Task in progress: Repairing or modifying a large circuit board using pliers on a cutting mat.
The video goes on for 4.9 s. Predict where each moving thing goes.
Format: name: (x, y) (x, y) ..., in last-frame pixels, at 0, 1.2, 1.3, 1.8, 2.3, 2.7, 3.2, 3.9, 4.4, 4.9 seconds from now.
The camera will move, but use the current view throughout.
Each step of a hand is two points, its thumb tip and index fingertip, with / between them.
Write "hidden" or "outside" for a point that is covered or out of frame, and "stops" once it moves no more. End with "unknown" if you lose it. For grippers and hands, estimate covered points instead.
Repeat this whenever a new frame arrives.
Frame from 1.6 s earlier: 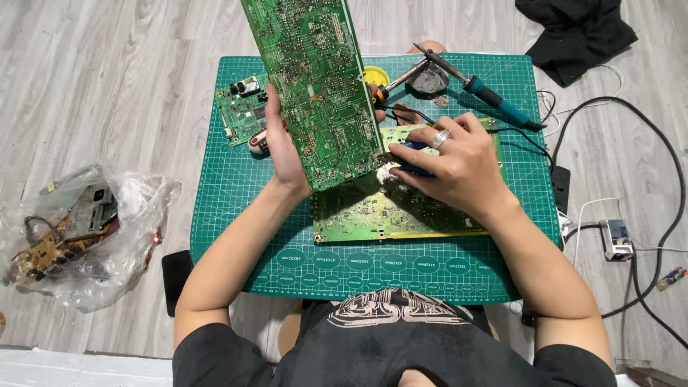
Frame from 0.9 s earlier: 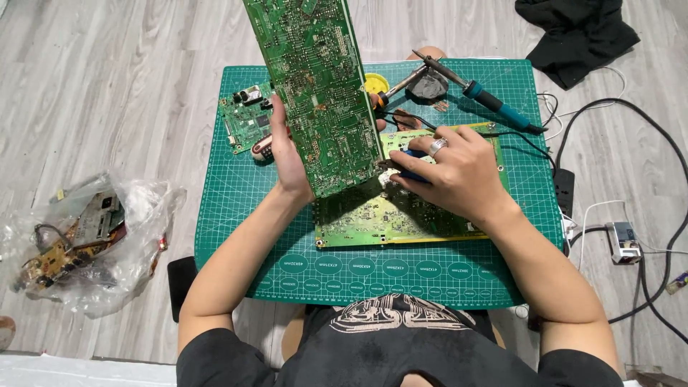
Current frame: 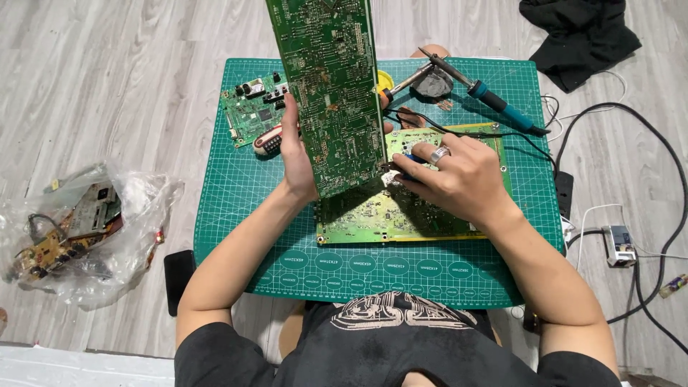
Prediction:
long green circuit board: (331, 86) (285, 81) (288, 80) (301, 81) (309, 85) (311, 81) (312, 87) stops
blue-handled pliers: (409, 167) (422, 146) (415, 151) (402, 146) (402, 146) (402, 148) (405, 149) (402, 149) (404, 148) (408, 147)
left hand: (290, 97)/(364, 79) (248, 100)/(325, 58) (250, 102)/(327, 61) (255, 92)/(331, 59) (260, 85)/(341, 64) (263, 87)/(345, 67) (261, 79)/(343, 62) (260, 77)/(351, 61) (256, 81)/(344, 62) (252, 81)/(341, 59)
right hand: (404, 169)/(400, 155) (411, 149)/(404, 121) (405, 155)/(397, 128) (395, 152)/(387, 134) (400, 148)/(386, 135) (394, 151)/(385, 136) (393, 152)/(387, 139) (396, 152)/(385, 138) (395, 149)/(390, 139) (394, 150)/(390, 136)

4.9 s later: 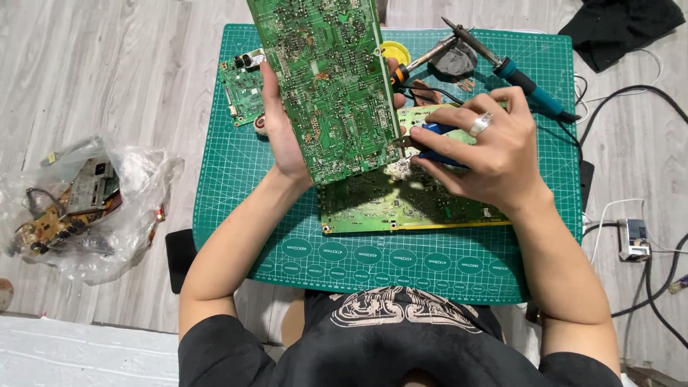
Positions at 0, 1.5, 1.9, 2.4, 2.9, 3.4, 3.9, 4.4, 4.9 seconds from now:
long green circuit board: (326, 75) (318, 73) (313, 74) (310, 73) (303, 75) (303, 75) (266, 66) (266, 70) (262, 62)
blue-handled pliers: (431, 143) (427, 145) (428, 144) (424, 142) (433, 143) (423, 148) (423, 147) (414, 152) (426, 143)
left hand: (266, 66)/(363, 43) (259, 72)/(352, 39) (253, 72)/(346, 34) (249, 79)/(348, 36) (247, 80)/(332, 37) (248, 80)/(335, 33) (240, 110)/(315, 40) (250, 119)/(312, 48) (233, 105)/(300, 33)
right hand: (415, 145)/(413, 130) (416, 146)/(415, 133) (416, 145)/(413, 133) (414, 142)/(413, 130) (415, 142)/(415, 126) (408, 149)/(410, 135) (405, 151)/(410, 128) (405, 155)/(402, 123) (412, 150)/(411, 114)

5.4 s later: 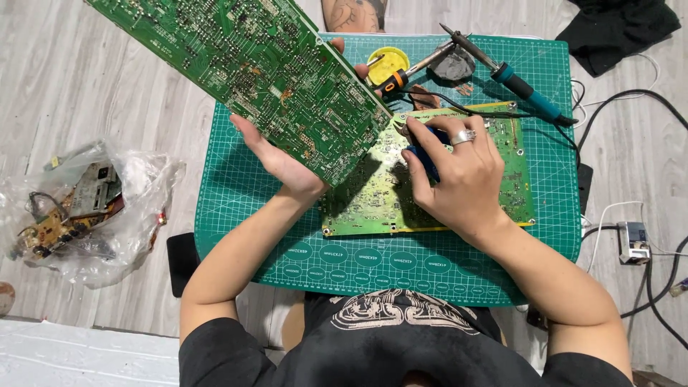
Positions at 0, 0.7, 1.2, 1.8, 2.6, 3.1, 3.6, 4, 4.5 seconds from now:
long green circuit board: (255, 67) (264, 70) (264, 70) (290, 74) (283, 73) (293, 77) (299, 78) stops
blue-handled pliers: (424, 147) (417, 146) (416, 148) (417, 151) (412, 156) (402, 157) stops
left hand: (231, 113)/(296, 40) (240, 113)/(311, 44) (246, 116)/(311, 51) (244, 90)/(322, 37) (246, 97)/(312, 37) (255, 103)/(323, 46) (254, 98)/(330, 46) (257, 99)/(337, 47) (256, 97)/(339, 51)
right hand: (411, 150)/(409, 118) (404, 149)/(404, 119) (406, 149)/(403, 120) (405, 155)/(404, 127) (399, 159)/(394, 136) (390, 164)/(385, 139) (391, 163)/(386, 140) stops

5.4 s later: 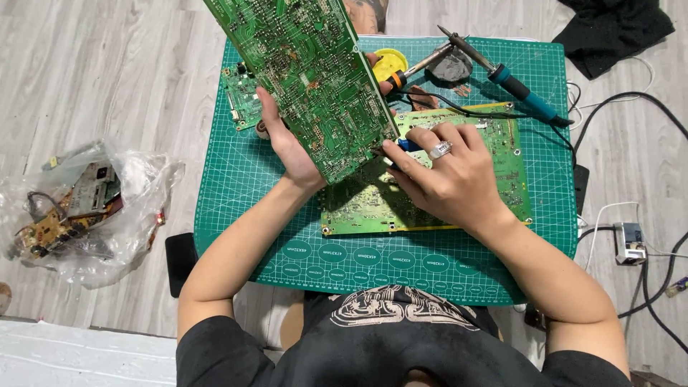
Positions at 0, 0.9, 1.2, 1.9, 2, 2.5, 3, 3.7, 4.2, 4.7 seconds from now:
long green circuit board: (305, 75) (310, 76) (309, 75) (297, 75) stops
blue-handled pliers: (403, 154) (404, 155) (403, 154) (407, 162) (411, 161) (417, 160) (434, 151) (412, 154) stops
left hand: (259, 91)/(340, 42) (268, 91)/(345, 50) (263, 89)/(344, 44) (260, 101)/(325, 48) (257, 100)/(330, 47) (252, 88)/(325, 42) (240, 90)/(323, 37) (254, 93)/(330, 40) stops
right hand: (395, 161)/(387, 140) (395, 162)/(387, 142) (394, 159)/(386, 140) (395, 169)/(385, 144) (395, 170)/(387, 145) (401, 169)/(399, 144) (417, 159)/(413, 131) (398, 158)/(399, 138) stops

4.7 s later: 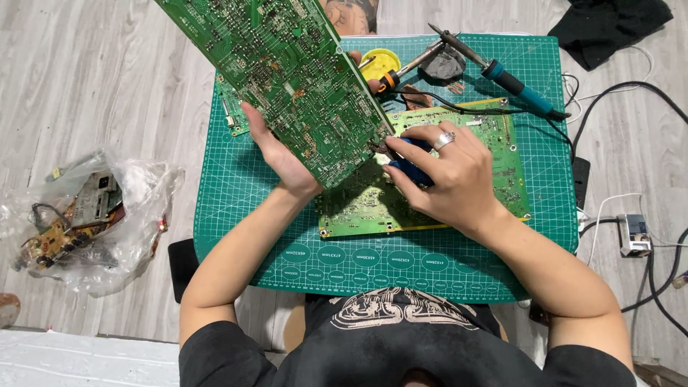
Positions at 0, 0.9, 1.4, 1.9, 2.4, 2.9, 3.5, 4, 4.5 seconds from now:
blue-handled pliers: (404, 157) (410, 160) (415, 155) (415, 156) (427, 151) (402, 165) (403, 156) (407, 162) (403, 153)
left hand: (244, 102)/(317, 45) (247, 105)/(323, 48) (249, 105)/(321, 47) (248, 104)/(323, 49) (231, 101)/(310, 40) (239, 102)/(312, 47) (239, 99)/(312, 44) (231, 96)/(309, 37) (237, 105)/(310, 42)
right hand: (392, 162)/(391, 143) (394, 167)/(391, 140) (398, 161)/(395, 134) (398, 161)/(396, 134) (408, 150)/(406, 123) (388, 170)/(384, 154) (392, 159)/(392, 140) (394, 165)/(392, 143) (390, 157)/(389, 137)

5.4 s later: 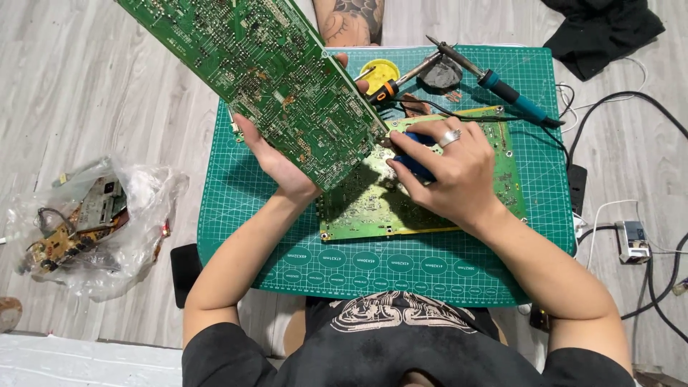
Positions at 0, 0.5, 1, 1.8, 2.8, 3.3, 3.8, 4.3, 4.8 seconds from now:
long green circuit board: (264, 78) (262, 76) (267, 79) (293, 84) (295, 84) (291, 82) (295, 83) stops
blue-handled pliers: (409, 154) (406, 152) (419, 156) (423, 149) stops
left hand: (236, 112)/(299, 48) (233, 115)/(300, 49) (235, 111)/(304, 45) (258, 117)/(334, 65) (259, 118)/(333, 65) (258, 113)/(333, 60) (260, 116)/(337, 67) (259, 110)/(338, 64) (263, 111)/(340, 66)
right hand: (395, 157)/(392, 137) (394, 154)/(395, 131) (400, 152)/(400, 125) (405, 151)/(403, 122) (402, 148)/(401, 121) (401, 147)/(400, 120) (402, 147)/(398, 123) (407, 147)/(402, 119) (406, 150)/(400, 124)

